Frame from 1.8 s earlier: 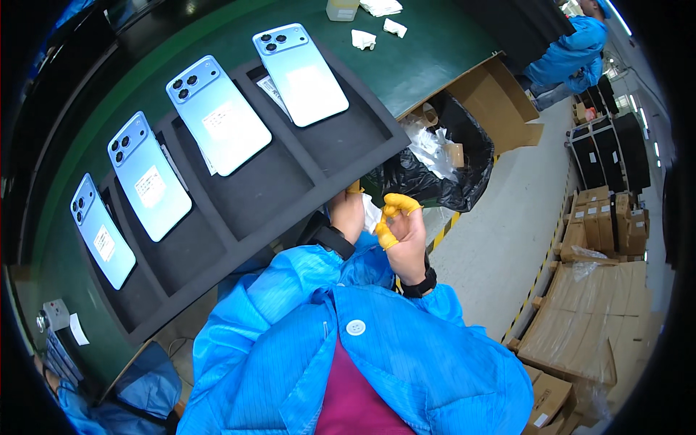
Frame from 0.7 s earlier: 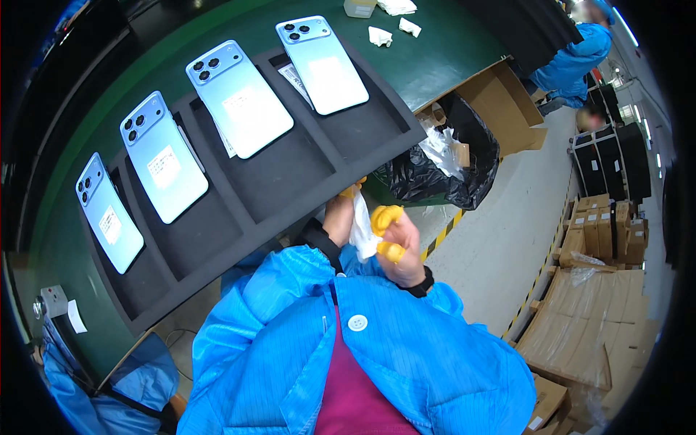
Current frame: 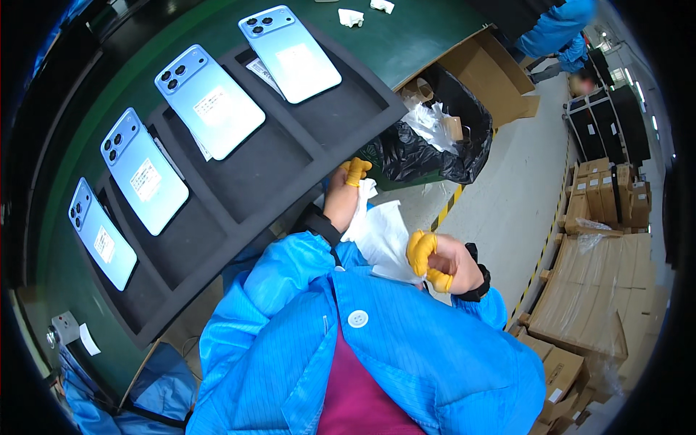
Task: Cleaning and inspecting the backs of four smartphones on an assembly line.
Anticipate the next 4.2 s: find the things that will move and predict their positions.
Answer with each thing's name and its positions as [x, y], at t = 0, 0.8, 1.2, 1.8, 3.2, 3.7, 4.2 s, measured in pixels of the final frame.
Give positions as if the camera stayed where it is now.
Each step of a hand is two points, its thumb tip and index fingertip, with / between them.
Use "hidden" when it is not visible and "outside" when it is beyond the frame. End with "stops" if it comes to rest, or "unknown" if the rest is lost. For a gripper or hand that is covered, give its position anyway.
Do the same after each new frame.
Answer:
white paper tissue: [382, 237] [477, 231] [426, 210] [435, 205] [541, 246] [507, 112] [479, 86]
left hand: [357, 161]/[367, 166] [406, 231]/[402, 219] [394, 261]/[389, 227] [381, 233]/[388, 217] [543, 283]/[534, 195] [484, 82]/[495, 78] [471, 50]/[473, 43]
right hand: [428, 278]/[420, 266] [524, 252]/[531, 236] [473, 224]/[474, 198] [489, 217]/[488, 194] [575, 308]/[572, 295] [548, 138]/[550, 139] [524, 106]/[521, 102]

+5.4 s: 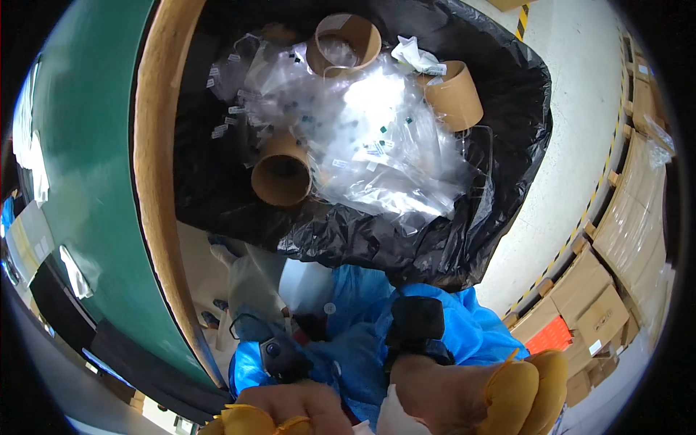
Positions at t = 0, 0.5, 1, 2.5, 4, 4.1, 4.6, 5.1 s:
white paper tissue: [396, 418] outside outside hidden hidden hidden hidden hidden
right hand: [585, 400]/[560, 367] outside unknown

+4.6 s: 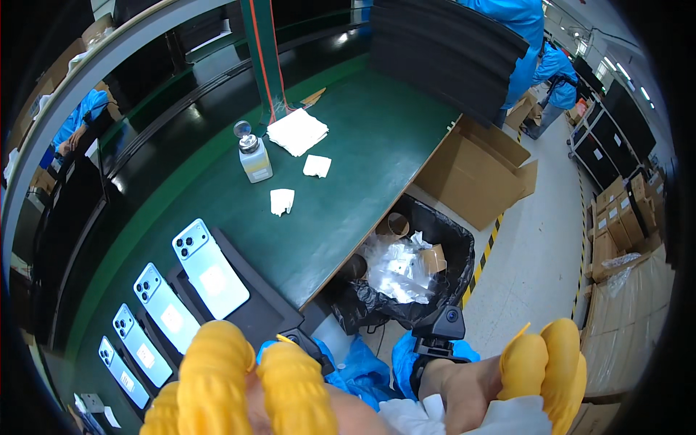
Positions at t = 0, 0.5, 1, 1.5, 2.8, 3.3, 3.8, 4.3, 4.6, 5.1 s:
white paper tissue: [435, 420] [460, 425] [384, 271] [412, 306] [426, 423] outside outside outside outside outside
left hand: outside outside [303, 319]/[326, 211] [384, 269]/[390, 224] outside outside outside unknown
right hand: [537, 417]/[556, 399] [494, 424]/[531, 397] [484, 369]/[432, 313] [460, 326]/[464, 267] unknown

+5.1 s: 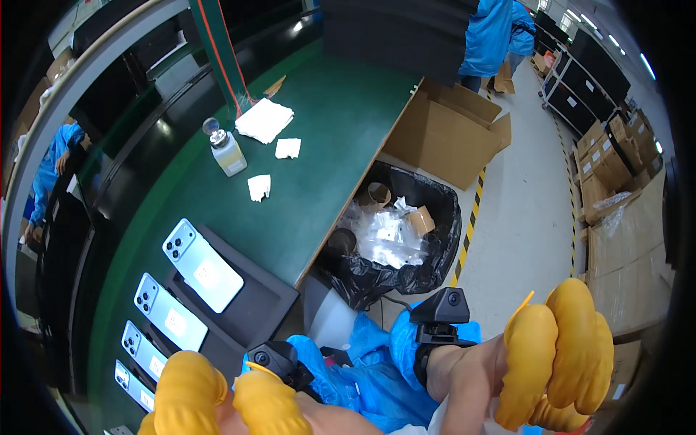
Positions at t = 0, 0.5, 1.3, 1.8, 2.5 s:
white paper tissue: [432, 424] [405, 415] [463, 419] [443, 421] [418, 421]
right hand: outside/[579, 408] [573, 423]/[606, 374] outside/[553, 424] [531, 434]/[544, 402] outside/[553, 410]

